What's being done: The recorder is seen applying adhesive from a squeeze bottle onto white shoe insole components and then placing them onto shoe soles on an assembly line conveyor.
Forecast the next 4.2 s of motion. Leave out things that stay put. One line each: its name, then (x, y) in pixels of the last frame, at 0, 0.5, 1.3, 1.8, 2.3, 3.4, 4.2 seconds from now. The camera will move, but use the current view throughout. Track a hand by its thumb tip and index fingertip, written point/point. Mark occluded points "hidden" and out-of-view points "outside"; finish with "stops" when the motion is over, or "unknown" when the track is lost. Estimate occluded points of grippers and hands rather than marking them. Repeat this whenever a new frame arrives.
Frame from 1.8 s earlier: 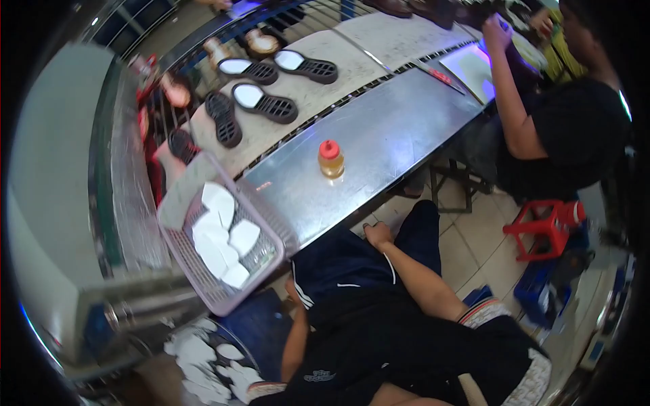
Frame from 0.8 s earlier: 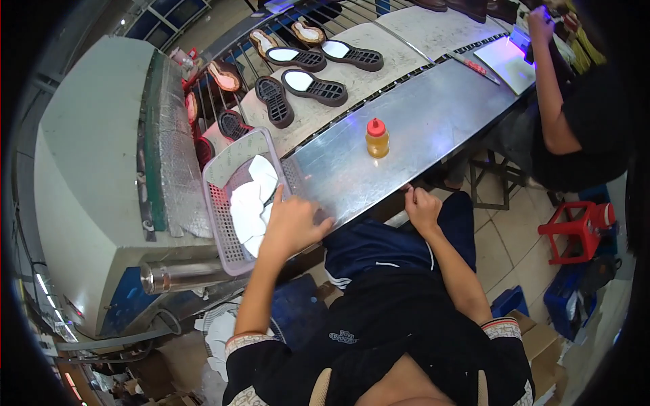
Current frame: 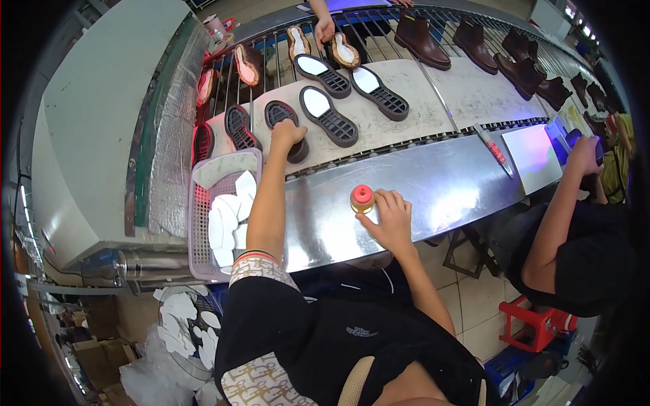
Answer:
glue squeeze bottle with red cap: (362, 200) (362, 200) (415, 168) (457, 166) (466, 177) (457, 167) (457, 158)
black rubber shoe sole: (286, 130) (323, 200) (320, 209) stops
black shoe sole with white pad: (328, 116) (328, 116) (328, 116) (312, 114) (277, 110) stops
black rubber shoe sole: (202, 143) (202, 143) (202, 143) (202, 143) (202, 143) (217, 137) (204, 147)
brown boot upper with white bottom: (247, 65) (247, 65) (247, 65) (247, 65) (251, 62) (262, 89) (262, 89)
left hand: (304, 132)/(290, 132) (341, 233)/(323, 222) (357, 153)/(344, 127) (318, 109)/(318, 93) (266, 65)/(234, 70) (231, 156)/(221, 140) (311, 226)/(306, 195)
right hand: (361, 218)/(374, 196) (364, 213)/(377, 190) (410, 179)/(425, 166) (450, 176)/(461, 170) (460, 189)/(469, 185) (453, 173)/(465, 167) (447, 161)/(461, 158)

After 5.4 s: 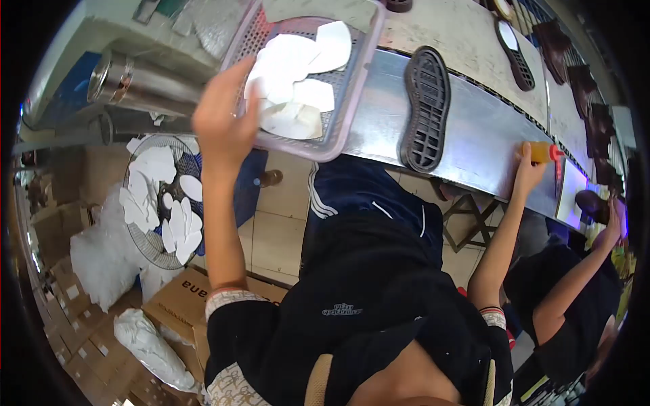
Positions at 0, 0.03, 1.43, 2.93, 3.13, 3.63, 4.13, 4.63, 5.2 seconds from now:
glue squeeze bottle with red cap: (540, 152) (540, 155) (548, 185) (517, 153) (517, 151) (522, 154) (527, 166) stops
black rubber shoe sole: (426, 109) (426, 109) (426, 109) (426, 109) (426, 109) (426, 109) (426, 109) (453, 58) outside
white insole pad: hidden hidden (490, 121) (429, 79) (428, 75) (434, 70) (438, 84) (450, 37) outside
left hand: (211, 98)/(204, 84) (246, 78)/(240, 61) (479, 95)/(490, 96) (435, 69)/(415, 45) (428, 83)/(416, 47) (430, 92)/(434, 59) outside (319, 5)/outside (313, 13)/outside
right hand: (529, 146)/(536, 149) (529, 146)/(536, 149) (531, 194)/(548, 176) (498, 147)/(517, 148) (498, 146)/(517, 147) (505, 144)/(522, 150) (458, 146)/(477, 138) (445, 72)/(459, 59) outside

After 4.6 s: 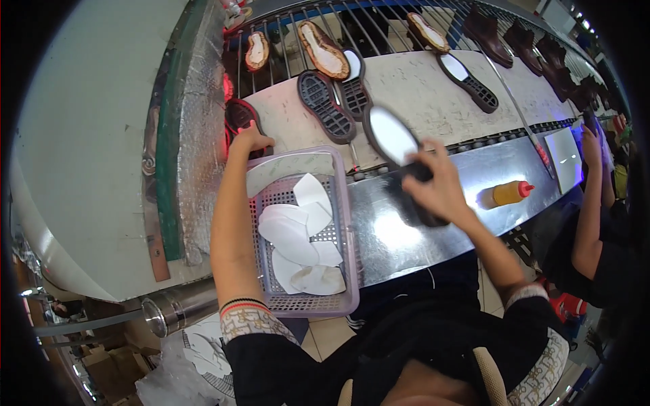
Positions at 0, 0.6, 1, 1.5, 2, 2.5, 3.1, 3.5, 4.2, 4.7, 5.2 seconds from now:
black rubber shoe sole: (404, 162) (273, 99) (292, 94) stops
black rubber shoe sole: (326, 107) (326, 107) (327, 102) (339, 112) (421, 209) (419, 203) (428, 204) (427, 211) (444, 207) (426, 195) (395, 206)
black rubber shoe sole: (245, 124) (246, 131) (245, 128) (270, 126) stops
black rubber shoe sole: hidden (227, 141) (227, 141) (227, 141) (227, 141) (227, 141) (227, 141) (227, 141) (227, 141) (222, 156) (188, 165)
white insole pad: (392, 135) (266, 85) (287, 78) stops
left hand: (273, 146)/(247, 119) (273, 160)/(250, 138) (271, 159)/(247, 136) (285, 139)/(273, 127) (405, 259)/(403, 247) (412, 248)/(409, 232) (415, 243)/(411, 233) (360, 272)/(347, 256) (340, 272)/(319, 251) (222, 140)/(211, 141) (195, 157)/(184, 150)
right hand: (404, 178)/(409, 153) (264, 112)/(274, 97) (285, 119)/(287, 103) (325, 142)/(322, 121) (408, 255)/(407, 238) (417, 248)/(424, 240) (421, 245)/(430, 236) (420, 248)/(426, 239) (419, 257)/(425, 249) (466, 229)/(469, 217) (449, 226)/(453, 217)

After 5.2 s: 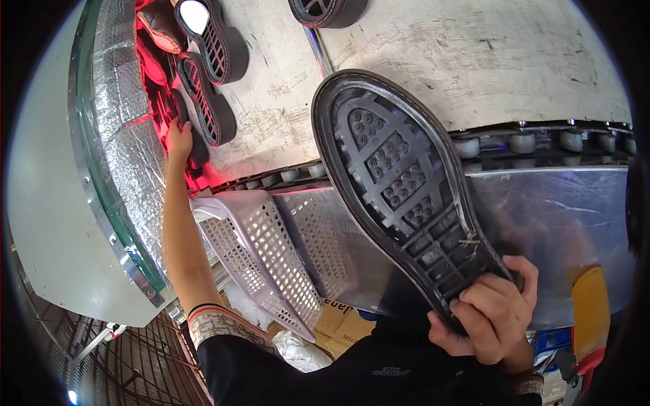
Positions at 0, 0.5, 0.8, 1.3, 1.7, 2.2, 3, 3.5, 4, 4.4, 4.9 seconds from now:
black rubber shoe sole: (411, 198) (409, 204) (424, 233) (413, 289) (425, 227) (435, 215) (436, 212) (437, 218) (428, 214) (397, 228) (544, 187)
black rubber shoe sole: (205, 98) (205, 98) (205, 98) (205, 98) (205, 98) (205, 98) (205, 98) (205, 98) (235, 61) (211, 107) (367, 298)
left hand: (191, 119)/(182, 114) (185, 114)/(188, 119) (210, 313)/(205, 258) (412, 280)/(406, 263) (411, 281)/(404, 258) (413, 291)/(407, 264) (414, 288)/(408, 261) (204, 257)/(209, 216) (244, 60)/(229, 60) (211, 95)/(216, 94) (400, 324)/(378, 299)
right hand: (440, 317)/(460, 307) (442, 312)/(464, 302) (451, 273)/(467, 265) (458, 276)/(475, 264) (478, 229)/(492, 208) (476, 209)/(495, 205) (474, 204)/(495, 202) (471, 208)/(498, 212) (464, 202)/(486, 207) (420, 228)/(460, 214) (551, 156)/(554, 191)

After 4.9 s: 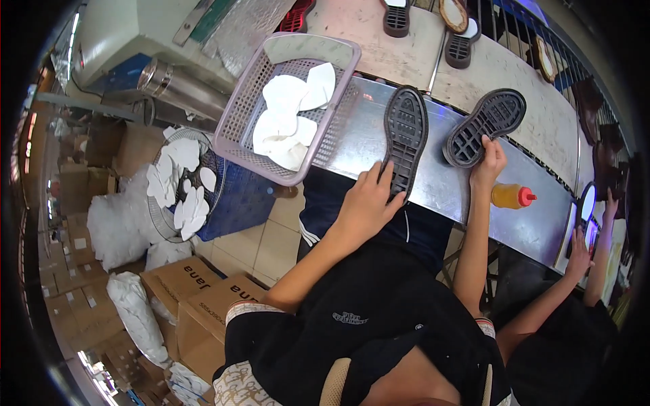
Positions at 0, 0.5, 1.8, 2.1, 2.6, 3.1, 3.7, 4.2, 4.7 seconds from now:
glue squeeze bottle with red cap: (512, 196) (512, 196) (512, 196) (512, 196) (514, 171) (456, 159) (531, 163) (515, 175) (516, 177)
black rubber shoe sole: (484, 127) (453, 153) (447, 164) (447, 164) (447, 164) (447, 164) (447, 164) (447, 164) (450, 157)
black rubber shoe sole: (403, 142) (401, 157) stops
white insole pad: hidden (293, 93) (440, 121) (446, 123) (439, 138) (419, 138) (425, 152) (451, 129) (452, 128)
left hand: (400, 189)/(388, 166) (272, 109)/(287, 86) (434, 118)/(422, 113) (441, 125)/(437, 111) (439, 111)/(459, 123) (405, 105)/(438, 114) (425, 129)/(430, 109) (465, 127)/(452, 105) (436, 148)/(448, 111)
right hand: (484, 134)/(483, 150) (459, 165)/(465, 176) (462, 195)/(463, 199) (489, 209)/(491, 217) (500, 186)/(517, 170) (481, 176)/(464, 136) (514, 159)/(526, 148) (500, 170)/(521, 170) (500, 172)/(520, 171)

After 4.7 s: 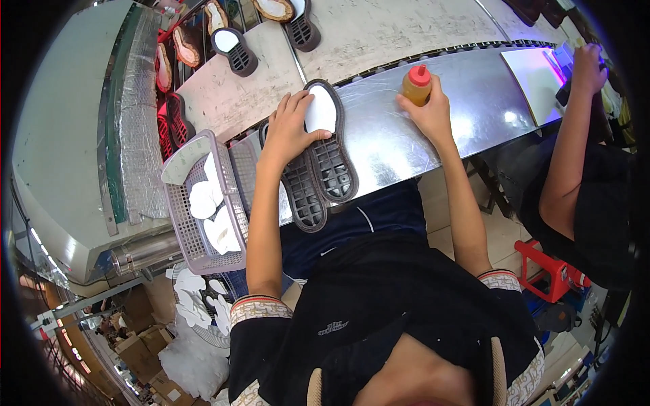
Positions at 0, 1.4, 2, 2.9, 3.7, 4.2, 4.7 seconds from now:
glue squeeze bottle with red cap: (416, 86) (464, 121) (453, 118) (430, 98) (430, 84) (429, 75) (428, 76)
black rubber shoe sole: (330, 140) (217, 88) (209, 94) stops
brown boot upper with white bottom: (186, 48) (186, 48) (187, 45) (188, 54) (180, 68) (169, 90) (169, 90)
white insole pad: (321, 111) (213, 74) (204, 82) stops
white insole pad: hidden hidden hidden hidden (217, 193) (206, 204) (174, 219)
left hand: (328, 135)/(310, 99) (213, 87)/(199, 79) (212, 65)/(182, 51) (211, 73)/(194, 82) (220, 212)/(211, 177) (210, 213)/(190, 200) (167, 213)/(146, 204)
right hand: (398, 98)/(417, 77) (430, 122)/(445, 108) (436, 124)/(451, 107) (413, 104)/(432, 89) unknown

